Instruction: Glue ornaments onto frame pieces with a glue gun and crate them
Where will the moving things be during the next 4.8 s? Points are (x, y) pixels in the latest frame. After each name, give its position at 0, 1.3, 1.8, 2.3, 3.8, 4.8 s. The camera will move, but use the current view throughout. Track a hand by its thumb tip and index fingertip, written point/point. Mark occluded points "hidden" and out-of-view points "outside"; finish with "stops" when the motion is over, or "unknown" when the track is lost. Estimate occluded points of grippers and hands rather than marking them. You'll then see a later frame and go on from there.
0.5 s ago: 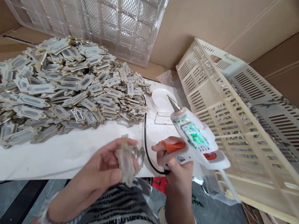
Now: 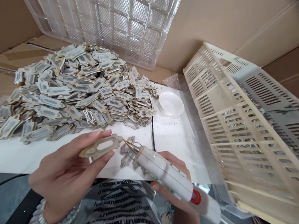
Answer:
white hot glue gun: (171, 178) (169, 181) (170, 178) (171, 176) (194, 150) (194, 154)
ornate oblong frame piece: (103, 146) hidden hidden (110, 159) (76, 96) hidden
right hand: (152, 185)/(147, 173) (146, 187)/(148, 187) (145, 192)/(145, 191) (145, 187)/(147, 187) (174, 152)/(173, 156) (175, 155)/(173, 156)

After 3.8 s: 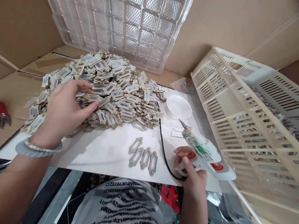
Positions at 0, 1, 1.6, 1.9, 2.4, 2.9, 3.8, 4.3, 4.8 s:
white hot glue gun: (203, 154) (203, 157) (186, 173) (175, 176) (171, 176) (175, 171) (185, 159) (182, 158) (179, 179)
ornate oblong frame piece: (135, 145) (134, 143) (133, 136) (131, 139) (130, 140) (129, 142) (150, 160) (149, 155) (126, 136)
left hand: (97, 96)/(89, 86) (127, 146)/(135, 137) (128, 140)/(127, 134) (128, 147)/(122, 149) (125, 148)/(133, 137) (125, 152)/(118, 151) (148, 170)/(142, 143) (148, 163)/(146, 145) (127, 130)/(130, 125)
right hand: (182, 154)/(180, 158) (183, 157)/(181, 159) (164, 169)/(164, 171) (162, 171)/(159, 172) (161, 169)/(160, 177) (162, 168)/(160, 170) (156, 168)/(142, 156) (150, 165)/(146, 152) (159, 170)/(151, 170)

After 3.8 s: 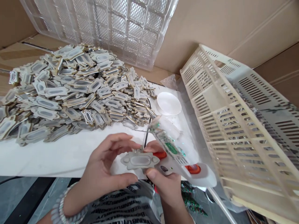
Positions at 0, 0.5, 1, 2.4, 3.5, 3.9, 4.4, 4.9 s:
white hot glue gun: (174, 156) (172, 154) (169, 176) (152, 181) (166, 173) (186, 158) (189, 156) (189, 156)
ornate oblong frame piece: (140, 160) (139, 155) (112, 138) (107, 148) (103, 149) (73, 131) (71, 117) (79, 113)
left hand: (137, 172)/(131, 144) (136, 165)/(135, 146) (113, 132)/(119, 126) (114, 137)/(119, 132) (112, 139)/(117, 136) (88, 131)/(76, 115) (75, 117)/(63, 99) (116, 153)/(110, 141)
right hand: (145, 168)/(132, 157) (140, 165)/(136, 151) (150, 168)/(142, 169) (147, 169)/(137, 169) (152, 163)/(148, 167) (163, 156)/(162, 155) (168, 154)/(167, 164) (169, 155)/(166, 162)

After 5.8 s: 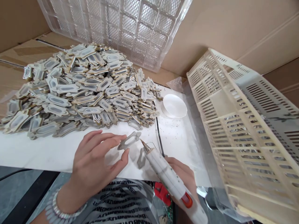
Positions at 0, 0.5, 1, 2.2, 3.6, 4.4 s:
white hot glue gun: (169, 179) (162, 177) (162, 176) hidden (179, 178) (158, 181)
ornate oblong frame piece: (129, 141) (129, 143) (128, 144) (137, 158) (126, 140) (124, 146)
left hand: (123, 146)/(124, 140) (122, 148)/(125, 143) (120, 150)/(117, 158) (125, 161)/(116, 165) (127, 136)/(128, 130) (129, 138)/(130, 138)
right hand: (162, 171)/(159, 180) (158, 169)/(150, 171) (159, 170)/(152, 176) unknown

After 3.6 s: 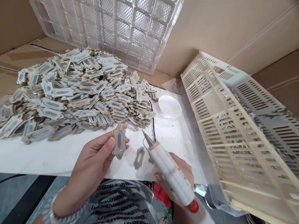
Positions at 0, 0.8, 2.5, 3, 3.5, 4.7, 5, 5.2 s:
white hot glue gun: (173, 176) (154, 181) (219, 166) (219, 167) (218, 168) (168, 185) (160, 181) (159, 179)
ornate oblong frame piece: (120, 141) (117, 146) (66, 106) (63, 106) (58, 107) stops
ornate oblong frame piece: (139, 157) (139, 157) (139, 157) (139, 157) (139, 157) (127, 143) (126, 144) (125, 144)
left hand: (121, 137)/(123, 131) (123, 139)/(126, 139) (79, 108)/(66, 94) unknown
right hand: (159, 166)/(153, 169) (152, 168)/(143, 169) (191, 160)/(187, 163) unknown

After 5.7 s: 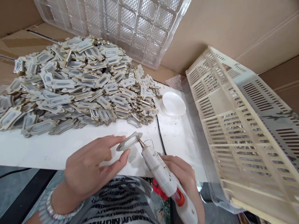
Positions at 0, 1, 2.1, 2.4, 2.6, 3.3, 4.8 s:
white hot glue gun: (162, 175) (183, 165) (189, 169) (181, 176) (176, 180) (157, 179) (196, 167)
ornate oblong frame piece: (129, 142) (142, 157) (135, 141) (125, 140) (125, 137) (126, 142) hidden
left hand: (124, 148)/(110, 163) (132, 159)/(117, 162) (142, 149)/(136, 134) (129, 144)/(129, 128) (129, 135)/(129, 123) (129, 134)/(134, 127) unknown
right hand: (159, 167)/(154, 172) (162, 166)/(159, 160) (165, 170)/(157, 164) unknown

